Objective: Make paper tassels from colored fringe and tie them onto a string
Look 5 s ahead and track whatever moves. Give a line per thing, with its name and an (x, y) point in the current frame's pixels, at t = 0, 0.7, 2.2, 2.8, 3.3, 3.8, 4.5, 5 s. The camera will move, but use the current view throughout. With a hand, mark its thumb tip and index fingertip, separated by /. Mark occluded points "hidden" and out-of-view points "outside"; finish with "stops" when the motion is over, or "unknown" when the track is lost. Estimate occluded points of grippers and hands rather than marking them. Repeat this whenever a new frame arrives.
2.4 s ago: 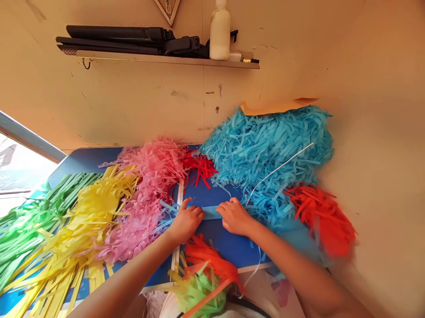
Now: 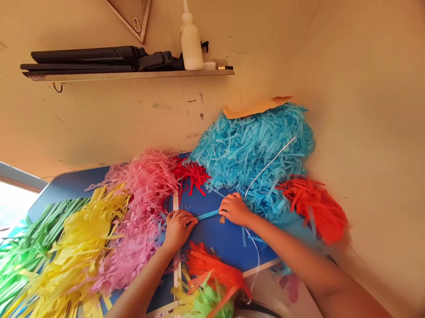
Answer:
light blue paper fringe tassel: (208, 215) (208, 215) (206, 216) (206, 217) (200, 216) (215, 262) (176, 273) (189, 278)
left hand: (196, 219)/(197, 221) (200, 217)/(205, 220) (197, 218)/(195, 221) (200, 219)/(207, 219) (196, 217)/(202, 217) (199, 238)/(203, 237) (163, 238)/(169, 245) (192, 236)/(195, 238)
right hand: (220, 212)/(222, 214) (217, 213)/(215, 215) (216, 212)/(218, 214) (212, 215)/(209, 214) (203, 215)/(204, 215) (203, 235)/(209, 240) (201, 190)/(200, 192) (213, 213)/(204, 213)

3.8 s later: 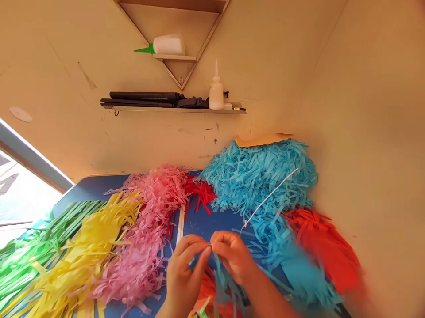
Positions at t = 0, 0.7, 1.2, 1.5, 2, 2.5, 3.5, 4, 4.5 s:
light blue paper fringe tassel: (219, 272) (177, 273) (187, 282) (209, 287) (225, 263) (224, 264) (227, 258) (230, 256) (220, 266)
left hand: (207, 246)/(210, 247) (176, 241)/(178, 251) (200, 246)/(201, 250) (218, 253)/(218, 257) (222, 264)/(228, 265) (226, 272)/(228, 266) (223, 265)/(228, 267) (226, 266)/(222, 267) (220, 263)/(213, 269)
right hand: (211, 244)/(215, 252) (209, 206)/(207, 208) (218, 230)/(210, 228) (224, 256)/(225, 251) (231, 262)/(228, 263) (228, 266)/(226, 271) (233, 262)/(229, 267) (285, 188)/(282, 191) (305, 174)/(299, 173)

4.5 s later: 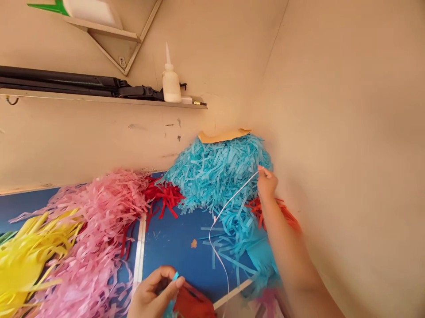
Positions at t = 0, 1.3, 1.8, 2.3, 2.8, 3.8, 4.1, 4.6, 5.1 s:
light blue paper fringe tassel: (173, 290) (174, 292) (167, 313) outside (153, 293) stops
red paper fringe tassel: hidden hidden hidden hidden (159, 194) (133, 196) (138, 191) (138, 185) (124, 174)
white string: (216, 219) (215, 241) (271, 238) (242, 272) (266, 232) stops
orange and green tassel bunch: (194, 304) (194, 304) outside (171, 300) (164, 288) stops
left hand: (183, 276)/(176, 284) (179, 282)/(173, 285) (184, 294)/(187, 302) (181, 268)/(184, 265) (153, 199)/(148, 197) unknown
right hand: (263, 168)/(259, 167) (174, 294)/(178, 279) unknown

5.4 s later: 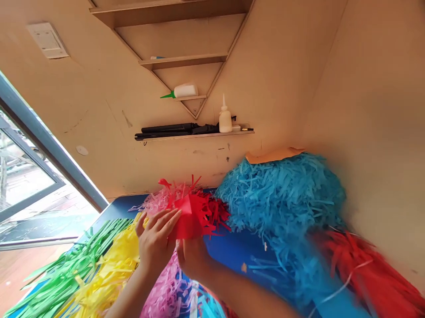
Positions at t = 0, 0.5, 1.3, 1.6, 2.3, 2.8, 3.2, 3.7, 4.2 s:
red paper fringe tassel: (188, 216) (222, 241) (228, 256) (229, 253) (230, 255) (228, 256) (229, 256) (230, 252) (229, 249)
left hand: (172, 224)/(182, 212) (198, 259)/(209, 246) (219, 268)/(224, 254) (217, 259)/(223, 260) (221, 256)/(222, 254) (220, 248)/(216, 255) (220, 247)/(215, 253) (225, 262)/(227, 256) (218, 254)/(222, 253)
right hand: (176, 245)/(176, 222) (228, 247)/(227, 227) (241, 268)/(231, 259) (245, 256)/(238, 259) (238, 252)/(238, 254) (237, 249)/(240, 255) (237, 250)/(241, 254) (242, 260)/(237, 253) (243, 259)/(237, 253)

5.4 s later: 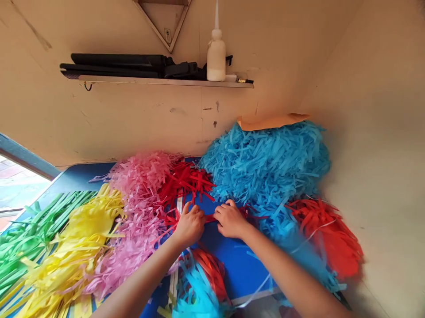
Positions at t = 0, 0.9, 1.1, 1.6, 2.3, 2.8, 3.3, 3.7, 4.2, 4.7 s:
red paper fringe tassel: (209, 218) (209, 216) (210, 216) (210, 216) (208, 214) (210, 219) (209, 217) (213, 215) (206, 215) (226, 288)
left hand: (203, 221)/(206, 223) (200, 218)/(200, 221) (199, 216)/(199, 219) (200, 215)/(203, 214) (205, 215)/(207, 218) (198, 221)/(200, 222) (200, 216)/(197, 222) (205, 219)/(210, 220) (205, 217)/(207, 221) (215, 254)/(220, 255)
right hand: (217, 223)/(215, 221) (220, 215)/(221, 216) (221, 213)/(223, 214) (220, 211)/(219, 211) (209, 215)/(211, 213) (221, 215)/(222, 216) (222, 213)/(222, 216) (218, 212)/(218, 213) (210, 216)/(209, 218) (219, 260)/(223, 265)

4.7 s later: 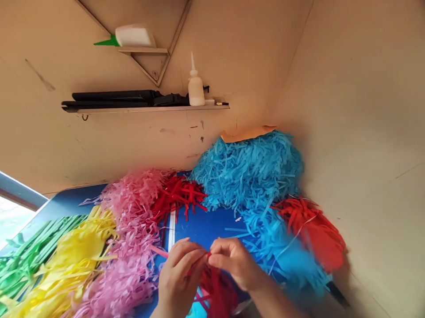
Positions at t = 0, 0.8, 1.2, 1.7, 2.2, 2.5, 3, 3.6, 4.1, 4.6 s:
red paper fringe tassel: (214, 283) (202, 284) (203, 289) (210, 285) (214, 293) (215, 290) (220, 289) (224, 279) (228, 266) (243, 260)
left hand: (204, 254)/(208, 254) (194, 249)/(196, 261) (204, 250)/(205, 260) (211, 251)/(212, 258) (217, 255)/(218, 266) (218, 258)/(220, 268) (221, 262)/(226, 269) (226, 273)/(229, 267) (225, 268)/(233, 269) (240, 261)/(245, 262)
right hand: (206, 257)/(212, 264) (238, 208)/(235, 211) (244, 215)/(239, 210) (245, 217)/(244, 217) (230, 250)/(229, 251) (226, 256)/(224, 253) (229, 259)/(227, 260) (228, 264)/(230, 269) (232, 262)/(227, 260) (249, 260)/(239, 253)

